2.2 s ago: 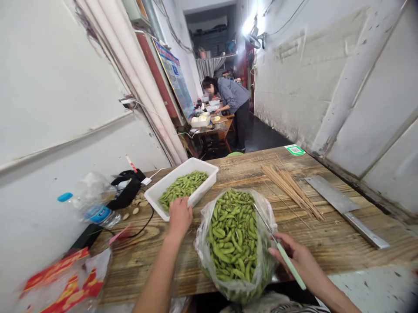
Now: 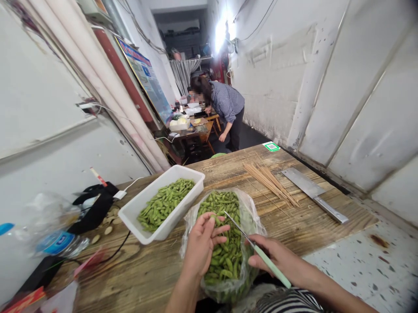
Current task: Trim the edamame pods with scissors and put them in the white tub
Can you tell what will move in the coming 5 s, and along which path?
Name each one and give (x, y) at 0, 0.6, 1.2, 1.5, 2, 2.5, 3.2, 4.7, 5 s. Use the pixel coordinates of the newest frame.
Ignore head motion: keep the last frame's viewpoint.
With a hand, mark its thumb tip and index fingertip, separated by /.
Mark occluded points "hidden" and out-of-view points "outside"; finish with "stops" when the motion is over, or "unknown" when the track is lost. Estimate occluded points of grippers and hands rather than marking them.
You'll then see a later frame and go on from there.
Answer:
green edamame pod: (219, 219) (214, 222) (221, 231) (221, 230) hidden hidden hidden hidden hidden
green edamame pod: hidden hidden hidden hidden hidden (223, 219) (227, 227) (218, 219) (212, 219)
left hand: (217, 218)/(215, 217) (217, 224)/(218, 218) (224, 229)/(221, 245) (221, 230)/(222, 239) (209, 214)/(210, 211) (224, 219)/(225, 219) (232, 230)/(228, 232) (216, 216)/(214, 221) (212, 216)/(210, 223)
right hand: (247, 261)/(246, 252) (248, 262)/(247, 252) (250, 275)/(249, 260) (249, 268)/(252, 265) (251, 255)/(252, 250) (251, 258)/(249, 248) (249, 260)/(256, 261) (256, 265)/(254, 259) (259, 265)/(253, 258)

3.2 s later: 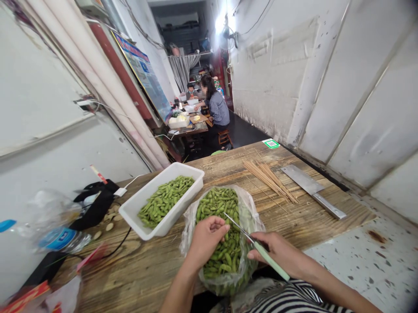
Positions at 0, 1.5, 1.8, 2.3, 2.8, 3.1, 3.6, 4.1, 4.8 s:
green edamame pod: (225, 223) (217, 216) (211, 216) (212, 216) (212, 216) (210, 216) (211, 216) (215, 216) (202, 212)
left hand: (230, 226)/(227, 228) (215, 212)/(213, 218) (211, 212)/(209, 219) (211, 213)/(210, 218) (210, 214)/(209, 219) (209, 214)/(209, 219) (211, 214)/(210, 219) (215, 214)/(212, 221) (200, 213)/(198, 217)
right hand: (247, 254)/(255, 256) (254, 260)/(252, 254) (257, 260)/(251, 253) (257, 260)/(252, 254) (256, 254)/(253, 249) (255, 260)/(250, 253) (255, 258)/(250, 253) (256, 258)/(252, 257) (258, 253)/(252, 253)

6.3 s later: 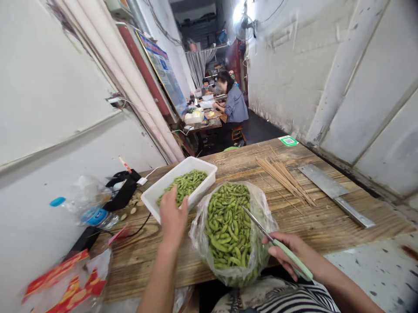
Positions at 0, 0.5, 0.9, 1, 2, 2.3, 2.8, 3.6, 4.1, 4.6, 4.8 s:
green-handled scissors: (273, 241) (280, 235) (266, 237) (265, 237) (266, 239) (264, 240) (269, 244) (272, 241) (267, 244) stops
green edamame pod: hidden (236, 202) (235, 212) (235, 213) (231, 214) (236, 218) (237, 224) hidden hidden hidden hidden
left hand: (190, 197)/(185, 188) (240, 202)/(242, 202) (237, 213)/(238, 216) (236, 214)/(237, 219) (237, 214)/(237, 215) (240, 218)/(240, 229) (241, 225)/(242, 231) (242, 219)/(241, 221) (242, 221)/(242, 222) (240, 215)/(237, 217) (241, 217)/(238, 220)
right hand: (267, 246)/(263, 248) (271, 242)/(265, 228) (258, 249)/(259, 237) (257, 251)/(259, 238) (259, 253)/(258, 236) (260, 257)/(257, 236) (262, 255)/(265, 251) (266, 253)/(262, 239) (260, 256)/(263, 253) (262, 257)/(262, 249) (262, 257)/(261, 249)

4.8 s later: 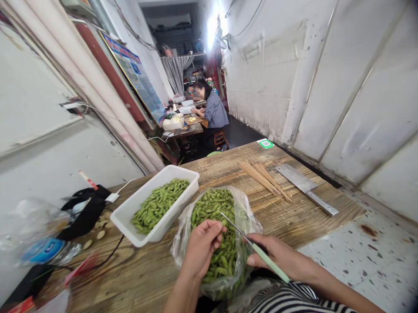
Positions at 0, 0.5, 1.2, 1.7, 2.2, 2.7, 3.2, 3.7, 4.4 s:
green-handled scissors: (252, 245) (250, 244) (255, 237) (250, 239) (249, 242) (249, 243) (249, 244) (249, 246) (253, 239)
green edamame pod: (223, 223) (209, 222) hidden hidden hidden hidden hidden hidden hidden
green edamame pod: hidden hidden hidden (217, 216) (218, 218) (216, 223) (217, 223) (223, 227) hidden
left hand: (224, 223)/(222, 226) (205, 218)/(203, 220) (217, 211)/(219, 210) (221, 216)/(219, 217) (221, 220)/(222, 215) (219, 220)/(218, 219) (219, 222)/(217, 222) (227, 228)/(227, 230) (216, 245)/(219, 237)
right hand: (246, 261)/(246, 253) (243, 257)/(247, 256) (248, 247)/(249, 244) (243, 253)/(245, 242) (242, 255)/(242, 239) (240, 258)/(243, 248) (240, 257)/(248, 256) (244, 265)/(244, 250) (246, 250)/(246, 242)

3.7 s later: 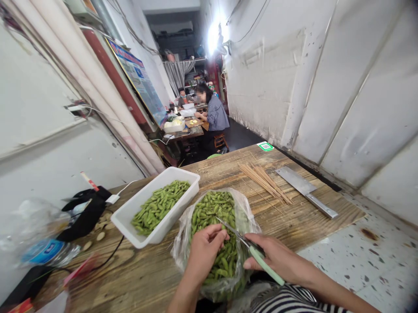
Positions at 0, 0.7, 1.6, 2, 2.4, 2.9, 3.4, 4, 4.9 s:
green edamame pod: hidden hidden (215, 228) (218, 230) (210, 224) (219, 223) (203, 217) hidden hidden
left hand: (227, 230)/(228, 231) (217, 247)/(219, 239) (220, 229)/(219, 226) (221, 232)/(223, 229) (210, 221)/(206, 224) (216, 227)/(211, 231) (196, 221)/(191, 228) (219, 238)/(228, 232) (218, 227)/(220, 227)
right hand: (244, 267)/(244, 252) (246, 252)/(247, 244) (246, 266)/(247, 254) (244, 263)/(248, 256) (246, 258)/(245, 254) (241, 262)/(242, 254) (240, 260)/(241, 258) (244, 257)/(244, 253) (245, 267)/(243, 252)

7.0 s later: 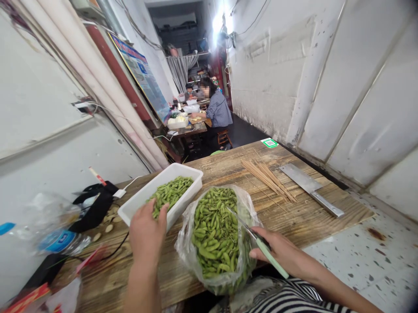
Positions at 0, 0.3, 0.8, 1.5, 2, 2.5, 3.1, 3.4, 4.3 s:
green edamame pod: hidden hidden (217, 220) (221, 221) (220, 222) (205, 215) hidden hidden hidden
left hand: (169, 205)/(165, 201) (218, 225)/(216, 222) (219, 222)/(220, 221) (224, 223)/(223, 222) (224, 219)/(220, 221) (201, 211)/(198, 215) (218, 220)/(218, 225) (220, 222)/(222, 225) (218, 220)/(219, 219)
right hand: (251, 252)/(247, 232) (248, 255)/(246, 240) (249, 254)/(247, 247) (246, 255)/(251, 253) (247, 260)/(245, 252) (244, 260)/(247, 256) (247, 256)/(247, 247) (249, 255)/(249, 250) (246, 260)/(244, 250)

